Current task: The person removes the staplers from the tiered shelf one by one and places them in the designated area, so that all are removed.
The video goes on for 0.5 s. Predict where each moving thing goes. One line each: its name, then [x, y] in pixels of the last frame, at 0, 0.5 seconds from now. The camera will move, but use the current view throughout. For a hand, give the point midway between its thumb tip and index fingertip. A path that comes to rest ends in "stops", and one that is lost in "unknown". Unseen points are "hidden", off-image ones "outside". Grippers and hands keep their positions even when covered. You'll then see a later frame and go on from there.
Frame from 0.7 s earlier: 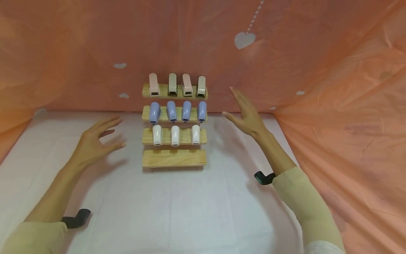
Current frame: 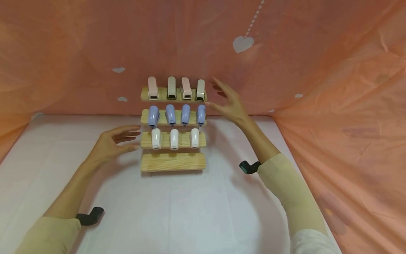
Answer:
right hand: [207, 91] [198, 89]

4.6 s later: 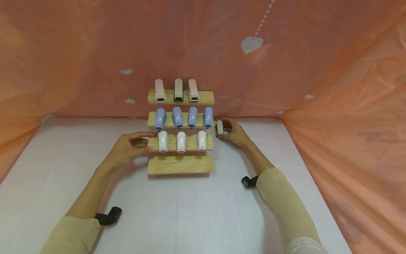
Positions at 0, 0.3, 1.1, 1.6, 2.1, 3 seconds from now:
right hand: [217, 128] [217, 126] [219, 110] [218, 101] [210, 93] [192, 87]

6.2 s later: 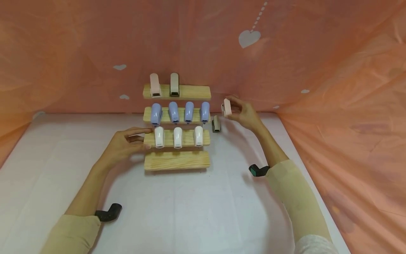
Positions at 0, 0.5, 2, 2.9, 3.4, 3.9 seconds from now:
pink mini stapler: [226, 107] [226, 116] [223, 124] stops
right hand: [223, 107] [223, 115] [219, 123] [222, 110] [216, 99] [207, 90]

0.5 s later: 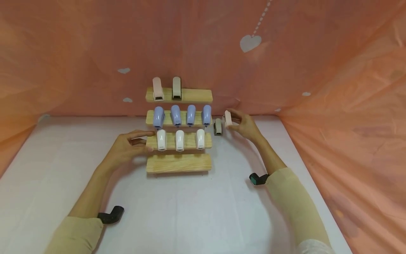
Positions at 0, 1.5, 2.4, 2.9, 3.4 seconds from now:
right hand: [224, 118] [220, 126] [224, 113] [217, 102] [209, 93]

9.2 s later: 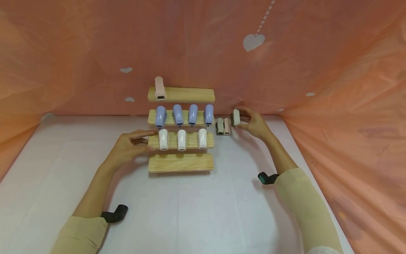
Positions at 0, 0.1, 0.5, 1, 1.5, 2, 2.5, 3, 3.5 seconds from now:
pale green mini stapler: [235, 118] [236, 119] [235, 124] stops
right hand: [234, 117] [234, 118] [234, 124] [232, 126] [231, 126] [233, 123] [232, 117] [225, 107] [217, 95]

